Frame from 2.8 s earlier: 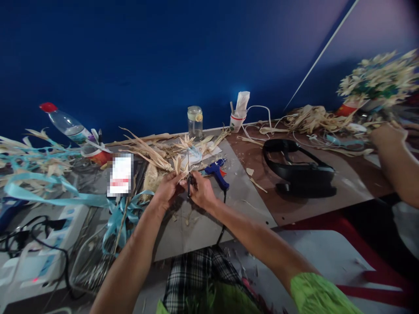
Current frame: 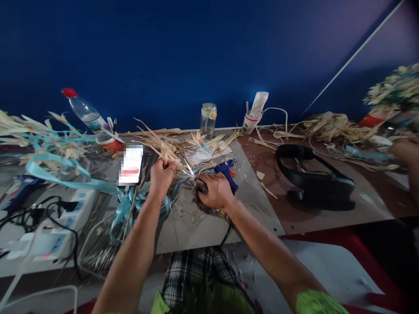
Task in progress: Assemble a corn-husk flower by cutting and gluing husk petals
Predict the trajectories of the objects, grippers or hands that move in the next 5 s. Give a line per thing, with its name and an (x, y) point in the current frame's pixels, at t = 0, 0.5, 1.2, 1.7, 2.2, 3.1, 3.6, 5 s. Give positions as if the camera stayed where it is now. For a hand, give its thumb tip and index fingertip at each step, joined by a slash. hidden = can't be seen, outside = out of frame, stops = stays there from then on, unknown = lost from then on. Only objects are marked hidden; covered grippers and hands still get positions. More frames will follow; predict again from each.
black-handled scissors: (196, 179) (197, 180) (199, 180) (199, 181) (196, 182) (197, 182) (197, 182) (205, 173)
right hand: (197, 191)/(197, 179) (199, 188)/(198, 179) (200, 189)/(199, 180) (200, 188)/(200, 181) (199, 191)/(197, 182) (200, 191)/(198, 182) (200, 190)/(197, 182) (201, 181)/(202, 182)

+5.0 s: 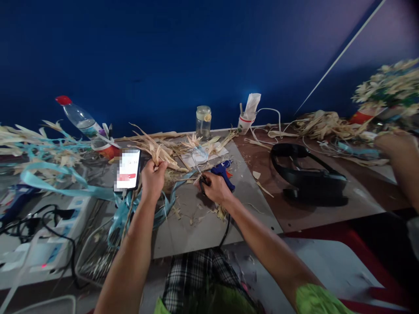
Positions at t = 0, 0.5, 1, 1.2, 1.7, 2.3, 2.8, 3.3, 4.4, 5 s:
corn-husk flower: (158, 156) (167, 159) (173, 160) (178, 161) (188, 162) (193, 165) stops
left hand: (167, 163)/(164, 165) (177, 165)/(173, 164) (186, 168)/(181, 170) (189, 170)/(185, 172) (190, 170)/(192, 165) (192, 174)/(192, 172) (192, 175)/(188, 174) (189, 173)/(189, 173) (191, 175)/(190, 171) (191, 176)/(190, 175)
right hand: (198, 183)/(199, 184) (197, 185)/(200, 178) (195, 179)/(199, 177) (192, 169)/(191, 165) (198, 163)/(198, 169) (199, 167)/(197, 171) (201, 160)/(199, 172) (199, 168)/(197, 164) (198, 164)/(204, 167) (196, 167)/(203, 169)

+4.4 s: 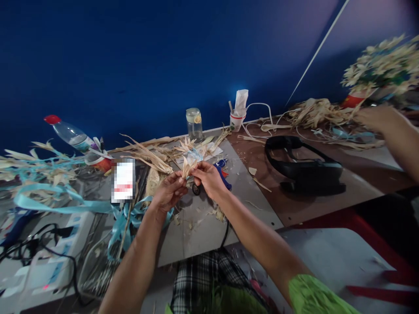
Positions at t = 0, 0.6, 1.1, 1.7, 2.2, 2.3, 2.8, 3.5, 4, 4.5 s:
corn-husk flower: (187, 168) (184, 169) (181, 168) (174, 165) (175, 168) (173, 169) (161, 164) (163, 160) stops
blue hot glue gun: (221, 172) (221, 172) (221, 172) (216, 172) (214, 169) (214, 170) (218, 180) (202, 176) (205, 176) (201, 177)
left hand: (184, 180)/(183, 176) (185, 181)/(184, 180) (181, 179)/(179, 180) (175, 179)/(171, 177) (173, 182)/(169, 179) (172, 183)/(168, 180) (165, 177)/(161, 178) (167, 174)/(162, 174) stops
right hand: (189, 169)/(196, 171) (188, 171)/(196, 173) (188, 173)/(191, 171) (214, 182)/(222, 174) (217, 182)/(220, 172) (218, 181)/(219, 172) (210, 187)/(203, 179) (189, 187)/(192, 187) (188, 184)/(192, 186) (186, 186)/(191, 190)

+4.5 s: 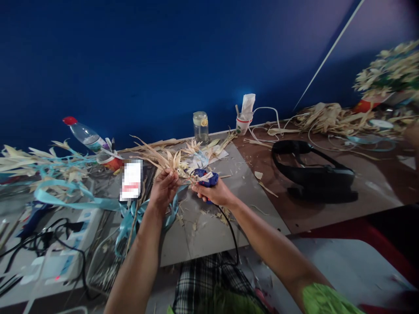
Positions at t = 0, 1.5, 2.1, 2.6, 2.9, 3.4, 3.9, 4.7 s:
corn-husk flower: (173, 162) (172, 162) (170, 162) (169, 162) (168, 162) (179, 164) (187, 166) (185, 167)
blue hot glue gun: (208, 179) (205, 180) (210, 178) (217, 168) (217, 170) (218, 175) stops
left hand: (175, 174)/(171, 174) (176, 174)/(171, 176) (175, 174)/(169, 176) (174, 173)/(169, 176) (175, 173)/(170, 173) (181, 175)/(177, 172) (186, 176)/(181, 177) (188, 177)/(190, 183)
right hand: (192, 187)/(197, 191) (191, 188)/(194, 190) (194, 185)/(199, 189) (211, 176)/(219, 169) (217, 173)/(222, 163) (181, 175)/(181, 174) (187, 175)/(188, 176) (187, 175)/(190, 174)

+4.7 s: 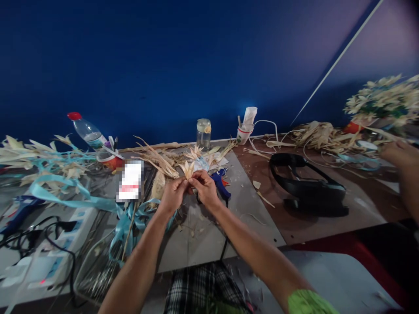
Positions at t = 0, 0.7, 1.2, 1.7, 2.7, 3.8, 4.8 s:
corn-husk flower: (188, 171) (190, 174) (183, 171) (181, 169) (183, 174) (197, 181) (205, 191)
left hand: (191, 181)/(192, 188) (185, 181)/(188, 183) (179, 180)/(182, 183) (179, 180)/(179, 186) (188, 182)/(188, 184) (195, 189)/(195, 195) (200, 197)/(201, 200)
right hand: (190, 179)/(192, 179) (201, 170)/(197, 180) (190, 180)/(191, 187) (207, 166)/(201, 175) (213, 161)/(204, 171) (204, 174)/(202, 177) (208, 176)/(201, 178)

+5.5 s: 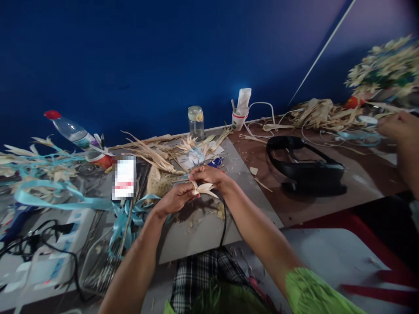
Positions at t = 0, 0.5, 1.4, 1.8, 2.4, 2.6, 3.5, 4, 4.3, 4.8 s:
corn-husk flower: (204, 188) (185, 171) (158, 160) (158, 161) (156, 160) (160, 160) (171, 169) (159, 160) (167, 165) (182, 169)
light blue ribbon: (168, 217) (168, 217) (168, 217) (168, 217) (168, 217) (175, 183) (165, 185) (174, 178) (190, 171) (192, 182)
left hand: (197, 193)/(197, 198) (185, 181)/(183, 184) (165, 166)/(169, 167) (167, 167)/(171, 167) (162, 167)/(166, 167) (165, 170)/(170, 169) (177, 174)/(179, 178) (165, 168)/(168, 170) (172, 175)/(175, 177) (180, 175)/(184, 178)
right hand: (189, 176)/(193, 179) (205, 149)/(196, 159) (199, 156)/(195, 161) (204, 159)/(200, 159) (183, 186)/(179, 185) (179, 188)/(179, 189) (166, 219)/(167, 217) (193, 172)/(190, 181) (220, 148)/(215, 161) (194, 161)/(189, 164)

